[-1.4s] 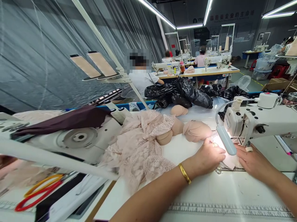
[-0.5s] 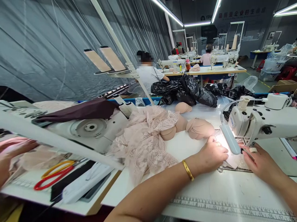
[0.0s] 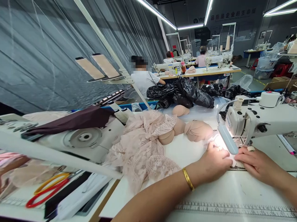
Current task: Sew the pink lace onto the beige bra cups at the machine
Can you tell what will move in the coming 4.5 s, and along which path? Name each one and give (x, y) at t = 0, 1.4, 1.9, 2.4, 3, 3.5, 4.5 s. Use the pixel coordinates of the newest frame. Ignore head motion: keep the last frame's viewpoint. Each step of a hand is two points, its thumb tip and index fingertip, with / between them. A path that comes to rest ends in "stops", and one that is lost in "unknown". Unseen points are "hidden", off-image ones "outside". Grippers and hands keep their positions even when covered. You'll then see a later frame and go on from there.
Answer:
pink lace bra cup piece: (225, 151) (217, 134) stops
pink lace piece: hidden (170, 179) (199, 194) (215, 205) (211, 192) (208, 188) (210, 186)
left hand: (226, 162)/(224, 164) (196, 211)/(196, 200) (191, 207)/(203, 191) (204, 174)/(201, 180) (204, 174)/(196, 174) (189, 132)/(193, 122) (192, 127)/(194, 125)

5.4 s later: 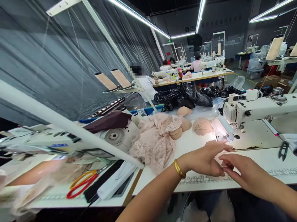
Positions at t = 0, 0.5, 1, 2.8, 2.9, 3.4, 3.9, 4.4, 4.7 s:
pink lace piece: (222, 160) (213, 142) (212, 142) (221, 136) (221, 136) (215, 145) (219, 160) (221, 163) (223, 163)
left hand: (223, 173)/(229, 153) (219, 155)/(218, 156) (219, 148)/(219, 150) unknown
right hand: (227, 166)/(221, 162) (228, 146)/(222, 150) (234, 144)/(226, 145) (234, 143)/(229, 145) (234, 143)/(229, 145) (226, 144)/(225, 141) (234, 169)/(233, 161) (232, 156)/(229, 146) (232, 158)/(232, 146)

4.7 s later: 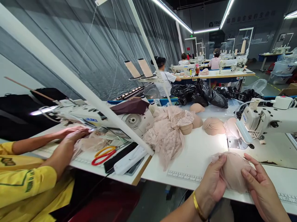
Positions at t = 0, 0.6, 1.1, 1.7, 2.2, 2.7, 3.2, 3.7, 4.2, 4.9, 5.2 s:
pink lace piece: (233, 171) (234, 165) (246, 176) (252, 169) (251, 168) (245, 161) (242, 157) (241, 152) (237, 149) stops
left hand: (225, 154)/(227, 154) (230, 155)/(232, 151) (230, 166)/(236, 172) (237, 165)/(244, 168) (234, 164)/(241, 167) (231, 152)/(233, 156) (226, 149)/(229, 151) (228, 145)/(232, 149) (233, 152)/(231, 148) (229, 152)/(236, 154) (227, 147)/(234, 151)
right hand: (244, 169)/(244, 155) (244, 177)/(248, 155) (247, 151)/(241, 156) (250, 150)/(240, 151) (251, 151)/(241, 150) (252, 150)/(242, 149) (253, 151)/(247, 153) (256, 146)/(251, 145) (243, 155)/(239, 153) (259, 156)/(255, 158) (248, 149)/(241, 149)

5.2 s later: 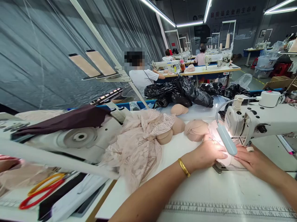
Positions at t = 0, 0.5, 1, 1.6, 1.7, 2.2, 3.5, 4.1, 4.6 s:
pink lace bra cup piece: (213, 126) (213, 126) (213, 126) (213, 126) (213, 126) (213, 126) (212, 128) (198, 134) (204, 143)
pink lace piece: (227, 158) (227, 157) (228, 157) (228, 157) (228, 157) (230, 156) (220, 140) (221, 144) (229, 159)
left hand: (214, 155)/(222, 159) (214, 153)/(222, 156) (213, 152)/(220, 155) (214, 152)/(223, 155) (214, 152)/(223, 155) (217, 154)/(221, 154) (217, 129)/(219, 128) (214, 148)/(213, 153) (226, 155)/(227, 155)
right hand: (238, 156)/(229, 156) (236, 155)/(228, 152) (240, 153)/(233, 150) (241, 151)/(237, 149) (242, 151)/(237, 149) (241, 153)/(236, 149) (237, 155)/(232, 153) (238, 153)/(234, 155) (238, 154)/(235, 156)

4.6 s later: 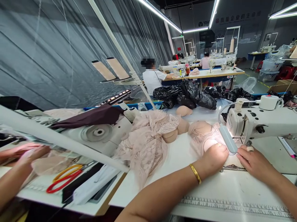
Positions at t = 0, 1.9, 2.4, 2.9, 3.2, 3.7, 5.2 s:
pink lace piece: hidden hidden hidden (197, 179) (201, 180) (174, 174) (206, 199)
black thread snips: hidden outside (273, 174) (252, 172) (223, 173) hidden (270, 191)

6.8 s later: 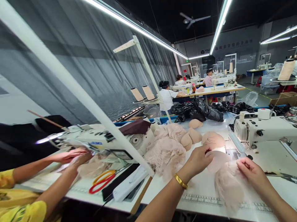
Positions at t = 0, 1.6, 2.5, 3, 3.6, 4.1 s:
pink lace piece: (231, 184) (228, 181) (230, 185) (229, 173) (217, 157) (218, 155)
thin beige bra cup layer: (217, 160) (224, 172) (227, 176) (228, 169) (217, 156) (220, 155)
right hand: (237, 161)/(237, 169) (234, 162)/(236, 171) (230, 171)/(234, 179) (241, 163)/(237, 164) (238, 166)/(235, 171) (246, 165)/(238, 168)

